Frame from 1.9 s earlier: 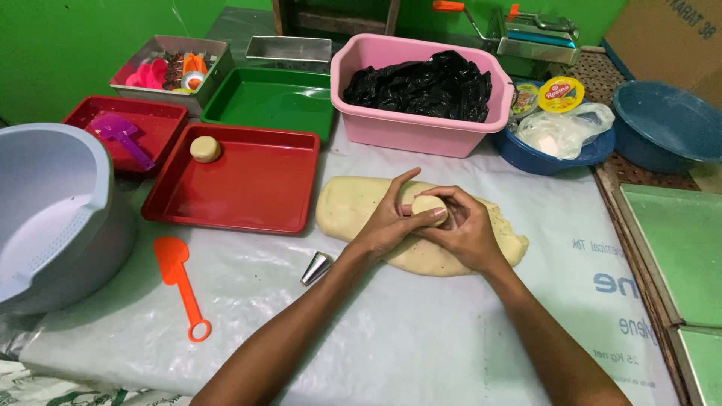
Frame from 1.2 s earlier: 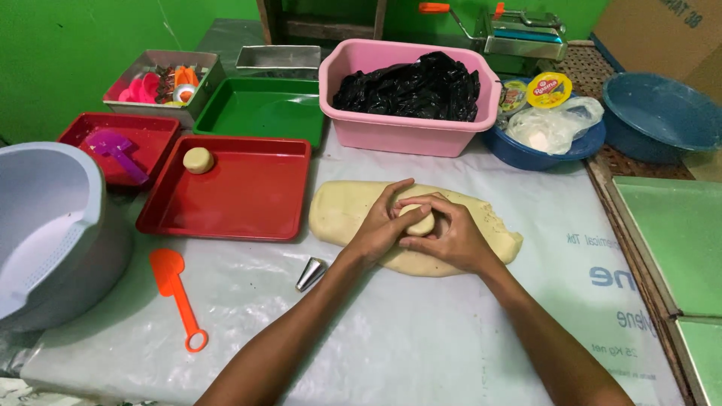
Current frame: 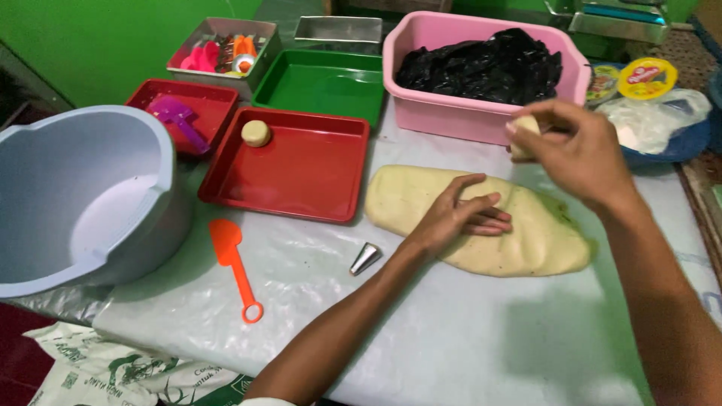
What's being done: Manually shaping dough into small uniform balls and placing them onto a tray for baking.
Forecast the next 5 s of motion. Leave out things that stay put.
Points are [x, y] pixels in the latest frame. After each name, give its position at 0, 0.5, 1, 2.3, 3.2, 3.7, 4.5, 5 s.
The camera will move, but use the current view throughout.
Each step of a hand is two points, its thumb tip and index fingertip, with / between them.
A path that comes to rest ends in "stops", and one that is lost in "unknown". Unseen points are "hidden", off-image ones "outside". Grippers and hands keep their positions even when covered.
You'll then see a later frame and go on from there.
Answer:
round dough ball: [523, 135] [307, 143] [292, 139] [279, 142] [314, 140] stops
left hand: [491, 197]/[485, 178] [481, 210]/[471, 179] [475, 216]/[469, 184] [491, 231]/[483, 191] [490, 230]/[504, 213] [492, 222]/[498, 212] [517, 238]/[531, 227] [532, 248]/[541, 237]
right hand: [514, 136]/[517, 117] [308, 164]/[299, 136] [295, 147]/[288, 132] [290, 156]/[278, 143] [555, 191]/[547, 180] [555, 210]/[567, 225] [573, 187]/[586, 223] [600, 181]/[596, 227]

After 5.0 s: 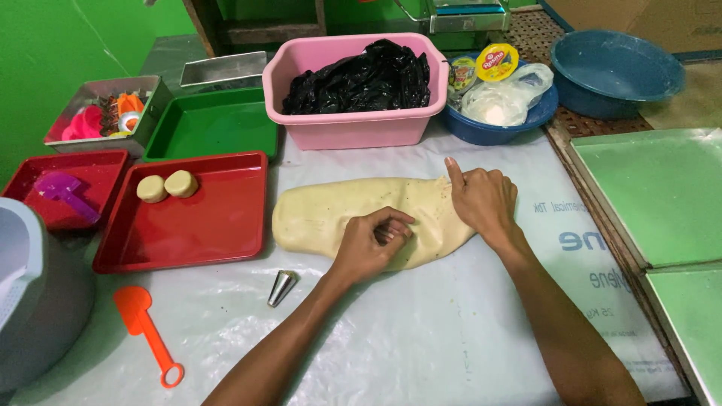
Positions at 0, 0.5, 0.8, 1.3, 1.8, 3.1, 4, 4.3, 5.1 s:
small lump of dough: hidden hidden hidden [488, 172] [514, 168] [360, 211] [360, 210] [357, 222] [354, 209]
left hand: [404, 239]/[411, 226] [407, 237]/[410, 225] [407, 237]/[410, 225] [407, 236]/[410, 227] [403, 231]/[408, 222] [390, 206]/[386, 190] [389, 208]/[384, 193] [356, 184]/[381, 183] [371, 196]/[370, 177]
right hand: [451, 163]/[463, 203] [451, 158]/[462, 205] [460, 152]/[468, 195] [512, 136]/[492, 173] [552, 120]/[524, 157] [445, 196]/[442, 187] [462, 192]/[454, 182] [477, 166]/[468, 149] [390, 201]/[388, 171]

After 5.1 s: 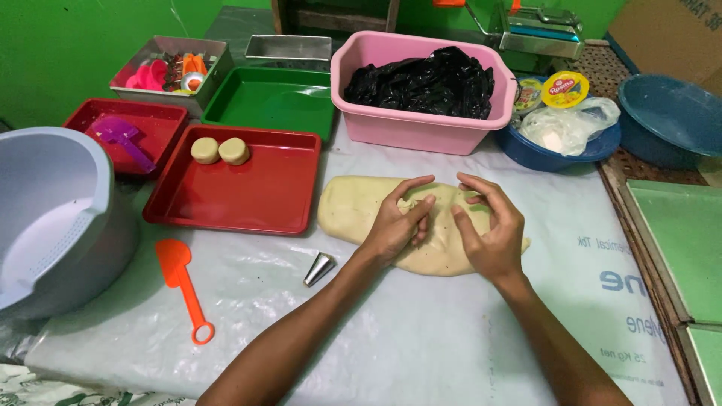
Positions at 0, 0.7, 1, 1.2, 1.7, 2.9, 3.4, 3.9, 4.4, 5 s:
small lump of dough: [410, 209] [412, 206] [418, 211] [416, 212] [413, 222] [415, 216] [416, 209] [423, 231] [423, 222] [422, 211]
left hand: [431, 199]/[431, 180] [436, 200]/[442, 184] [451, 215]/[445, 192] [446, 216]/[444, 194] [442, 201]/[437, 184] [428, 198]/[440, 184] [442, 209]/[437, 186] [438, 210]/[440, 187] [365, 168]/[427, 177] [395, 179]/[419, 173]
right hand: [454, 207]/[460, 178] [502, 209]/[497, 196] [502, 213]/[496, 202] [502, 206]/[497, 200] [503, 188]/[504, 173] [475, 207]/[473, 185] [473, 206]/[472, 188] [454, 217]/[455, 193] [412, 192]/[403, 199] [440, 199]/[413, 194]

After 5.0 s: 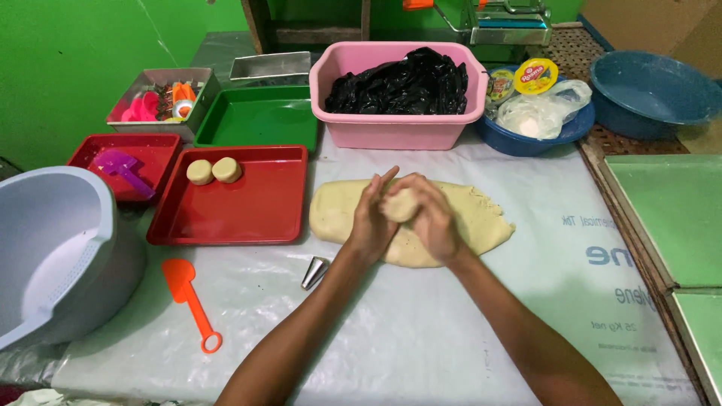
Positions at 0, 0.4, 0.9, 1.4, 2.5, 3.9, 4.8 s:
small lump of dough: [399, 205] [397, 198] [395, 219] [399, 212] [400, 214] hidden [427, 206]
left hand: [369, 177]/[396, 169] [414, 198]/[414, 179] [395, 186]/[425, 203] [423, 201]/[430, 207] [411, 193]/[412, 178] [362, 180]/[405, 173] [380, 181]/[394, 169]
right hand: [412, 192]/[387, 190] [415, 182]/[401, 152] [459, 195]/[461, 191] [475, 187]/[470, 182] [414, 218]/[409, 165] [388, 212]/[384, 179] [431, 177]/[417, 194]

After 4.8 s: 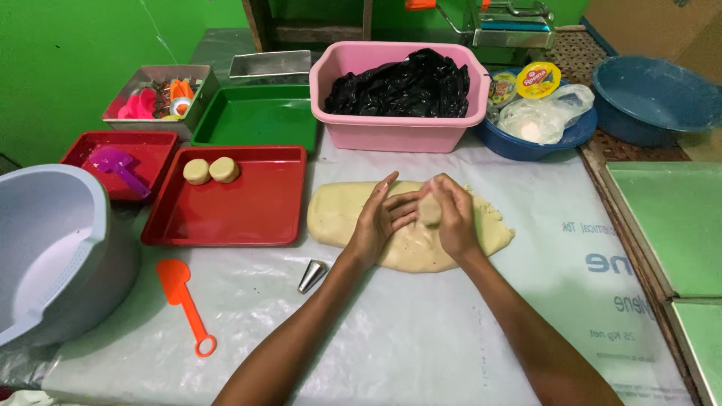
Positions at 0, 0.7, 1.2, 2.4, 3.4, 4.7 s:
small lump of dough: [429, 210] [389, 205] [386, 204] [395, 210] [391, 215] [399, 221]
left hand: [382, 184]/[396, 172] [410, 196]/[412, 180] [410, 187]/[409, 221] [399, 215]/[408, 208] [389, 197]/[410, 186] [399, 187]/[402, 171]
right hand: [433, 181]/[419, 198] [398, 221]/[407, 159] [436, 186]/[419, 182] [397, 210]/[393, 202] [438, 177]/[435, 167] [403, 208]/[396, 203]

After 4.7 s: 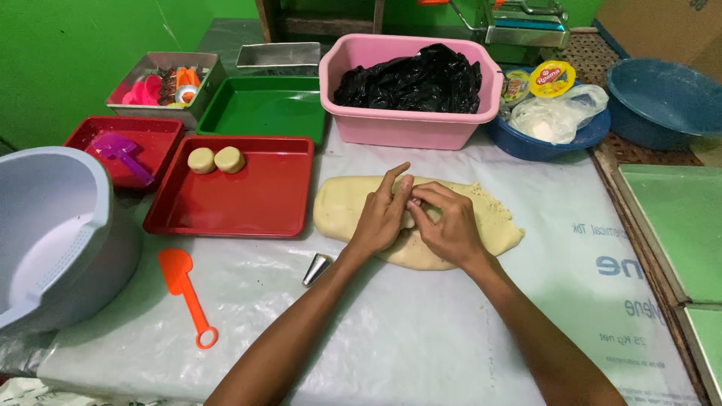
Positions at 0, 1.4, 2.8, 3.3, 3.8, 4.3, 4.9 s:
small lump of dough: [407, 215] [403, 205] [386, 197] [377, 198] [384, 212] [392, 227] [388, 224]
left hand: [409, 181]/[412, 166] [407, 184]/[407, 162] [416, 194]/[416, 177] [396, 173]/[406, 193] [354, 169]/[398, 169] [361, 153]/[405, 148] [357, 177]/[363, 140]
right hand: [412, 203]/[406, 197] [420, 194]/[418, 182] [467, 182]/[465, 168] [436, 193]/[466, 179] [389, 200]/[385, 183] [381, 236]/[373, 189] [393, 225]/[397, 183]

